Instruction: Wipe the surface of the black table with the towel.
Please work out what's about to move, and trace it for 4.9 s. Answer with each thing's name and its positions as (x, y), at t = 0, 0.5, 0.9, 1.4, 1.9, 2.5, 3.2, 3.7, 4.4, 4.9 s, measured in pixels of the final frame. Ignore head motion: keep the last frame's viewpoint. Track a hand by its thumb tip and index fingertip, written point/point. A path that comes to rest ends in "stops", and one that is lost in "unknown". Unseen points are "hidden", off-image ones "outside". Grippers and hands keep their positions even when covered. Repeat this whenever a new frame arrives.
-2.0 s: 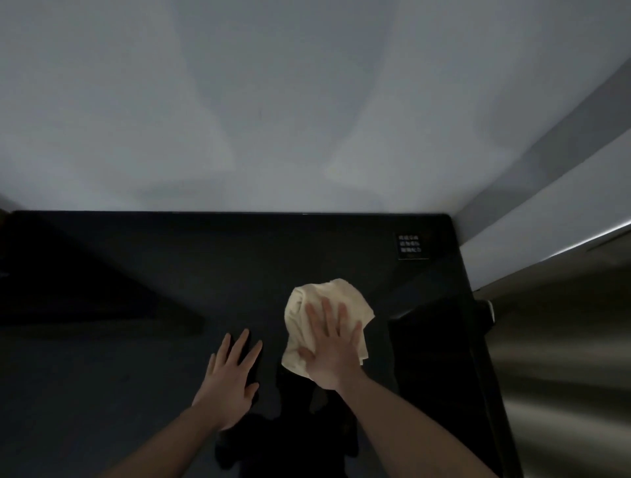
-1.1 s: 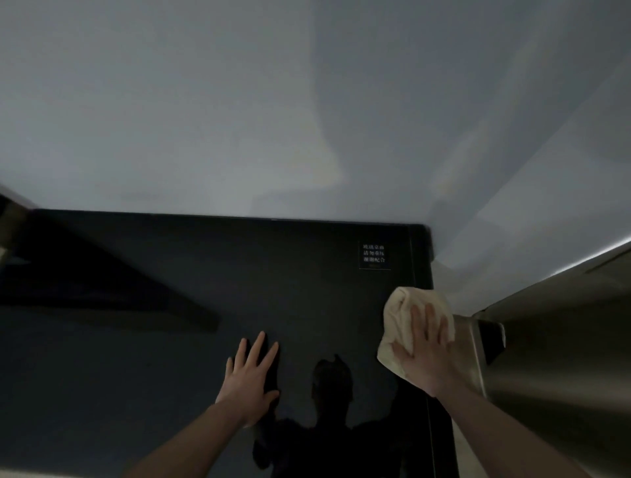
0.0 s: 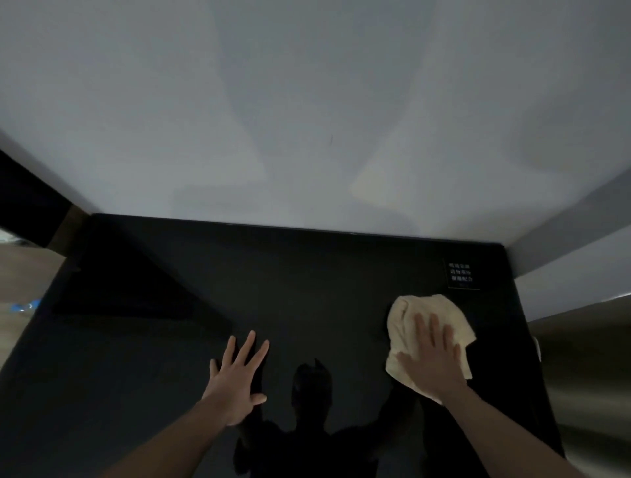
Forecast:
cream towel: (429, 342) (415, 337) (307, 325) (264, 332) (263, 327) (141, 302) (46, 292) (71, 294) (85, 297) (83, 295)
left hand: (263, 396)/(265, 339) (225, 382)/(218, 332) (145, 377)/(152, 325) (126, 384)/(147, 328) (128, 382)/(150, 325) (28, 343)/(27, 299) (1, 328)/(15, 280) (63, 317)/(83, 279) (84, 314)/(92, 279) (90, 314)/(92, 278)
right hand: (399, 348)/(425, 316) (376, 330)/(409, 309) (276, 318)/(309, 301) (243, 332)/(287, 304) (233, 324)/(281, 307) (114, 298)/(158, 279) (12, 306)/(63, 269) (147, 344)/(186, 312) (179, 357)/(210, 321) (193, 358)/(221, 322)

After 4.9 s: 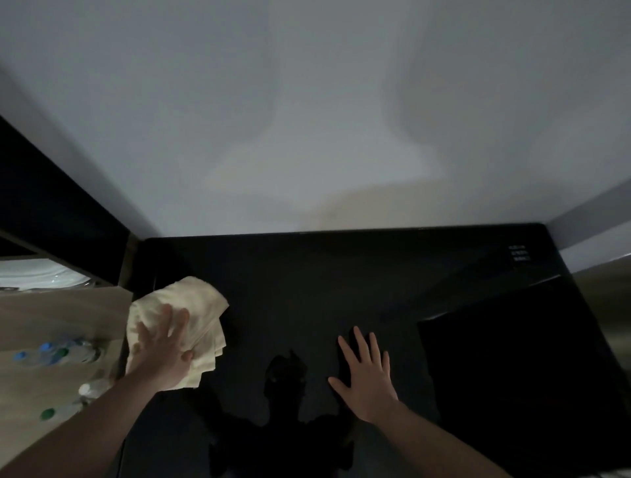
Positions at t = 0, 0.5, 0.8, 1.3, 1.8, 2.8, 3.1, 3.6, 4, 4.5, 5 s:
cream towel: (177, 330) (272, 320) (335, 316) (334, 317) (404, 304) (564, 290) (566, 290) (549, 274) (526, 266) (503, 278) (504, 271)
left hand: (190, 349)/(181, 311) (287, 338)/(283, 306) (351, 333)/(339, 296) (341, 347)/(331, 304) (417, 335)/(410, 295) (561, 319)/(573, 288) (523, 303)/(497, 270) (460, 329)/(439, 278) (456, 327)/(437, 276) (385, 350)/(368, 286) (375, 351)/(355, 287)
right hand: (331, 375)/(342, 333) (405, 373)/(411, 327) (432, 371)/(435, 324) (442, 367)/(448, 323) (517, 348)/(520, 311) (602, 332)/(614, 301) (570, 304)/(578, 277) (539, 275)/(553, 248) (506, 270)/(523, 245) (485, 275)/(500, 256) (479, 269)/(499, 254)

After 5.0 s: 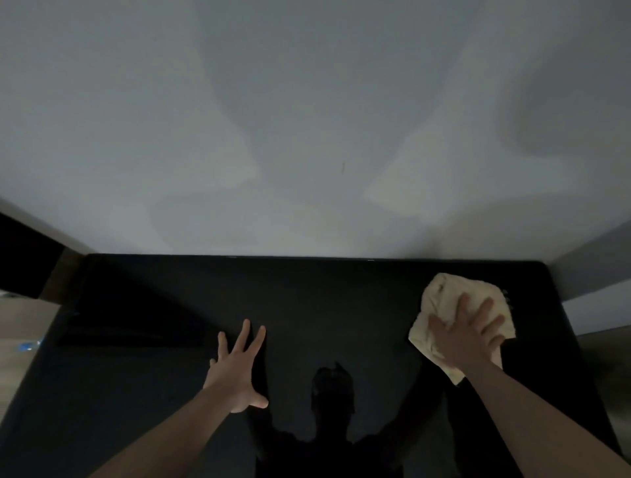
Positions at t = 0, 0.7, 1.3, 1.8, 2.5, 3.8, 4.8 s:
cream towel: (461, 322) (290, 321) (288, 315) (225, 313) (90, 310) (89, 286) (152, 292)
left hand: (266, 403)/(261, 324) (156, 387)/(152, 321) (135, 382)/(134, 317) (89, 360)/(93, 307) (14, 382)/(39, 340) (98, 309)/(96, 275) (160, 312)/(163, 279)
right hand: (428, 316)/(462, 298) (260, 316)/(298, 294) (255, 312)/(296, 287) (194, 305)/(236, 287) (59, 309)/(103, 282) (129, 358)/(170, 321) (235, 368)/(260, 326)

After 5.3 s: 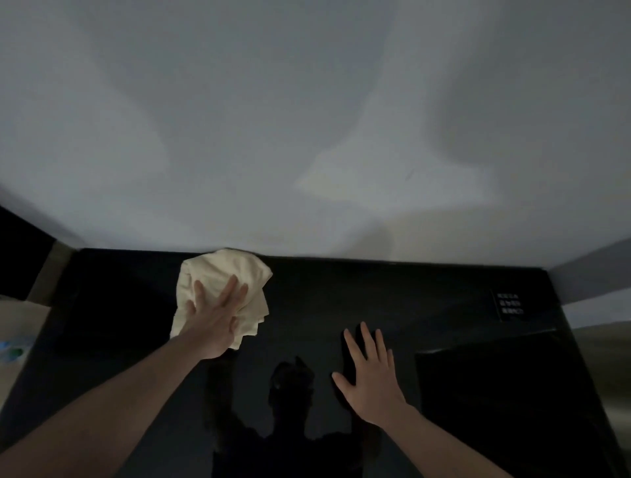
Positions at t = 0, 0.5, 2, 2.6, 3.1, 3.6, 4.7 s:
cream towel: (222, 295) (329, 295) (492, 299) (500, 296) (549, 298) (504, 300) (437, 296)
left hand: (239, 316)/(243, 282) (340, 323)/(346, 283) (505, 334)/(500, 291) (424, 365)/(395, 303) (416, 367)/(390, 297) (394, 372)/(389, 303) (288, 346)/(290, 305)
right hand: (336, 368)/(348, 325) (430, 365)/(440, 326) (561, 355)/(565, 320) (470, 301)/(481, 268) (544, 320)/(546, 321) (472, 307)/(485, 279) (404, 293)/(422, 272)

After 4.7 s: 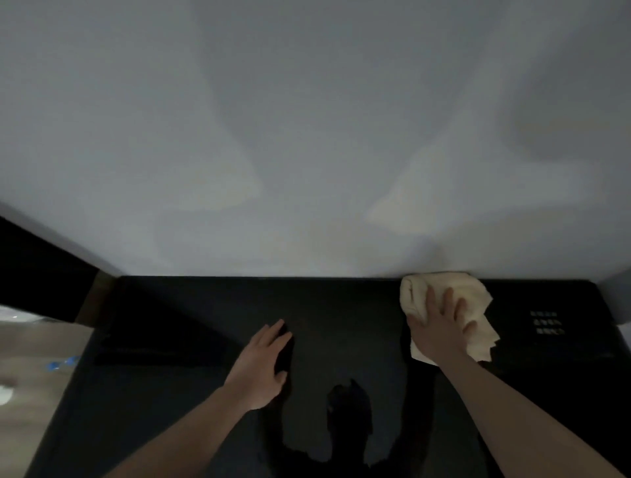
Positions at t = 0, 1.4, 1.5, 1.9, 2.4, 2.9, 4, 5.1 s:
cream towel: (448, 314) (117, 314) (104, 335) outside outside outside outside outside
left hand: (287, 368)/(290, 325) (30, 429)/(43, 396) outside/(14, 432) outside outside/(22, 437) (230, 447)/(256, 425) (442, 432)/(446, 358) (389, 448)/(404, 381)
right hand: (411, 312)/(431, 289) (97, 338)/(86, 305) (85, 364)/(69, 331) outside outside outside outside (581, 469)/(608, 448)

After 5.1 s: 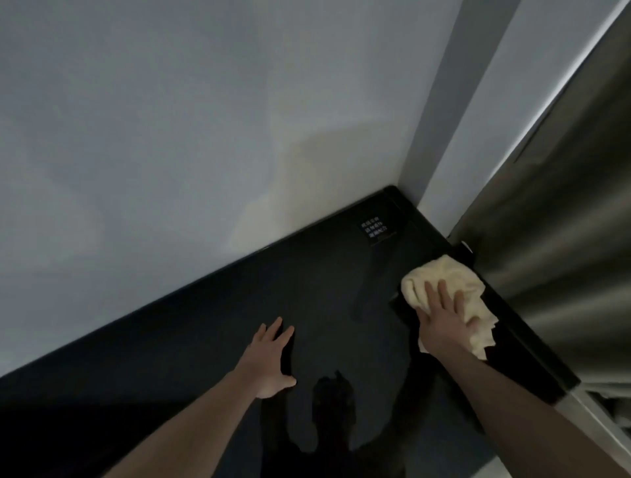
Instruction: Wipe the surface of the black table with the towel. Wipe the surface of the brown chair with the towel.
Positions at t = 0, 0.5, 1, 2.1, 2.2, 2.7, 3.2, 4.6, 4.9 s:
cream towel: (449, 303) outside outside outside outside outside outside outside outside
left hand: (293, 382)/(288, 324) outside outside outside outside outside outside outside outside
right hand: (418, 308)/(429, 286) outside/(346, 447) outside/(340, 453) outside outside outside outside outside outside

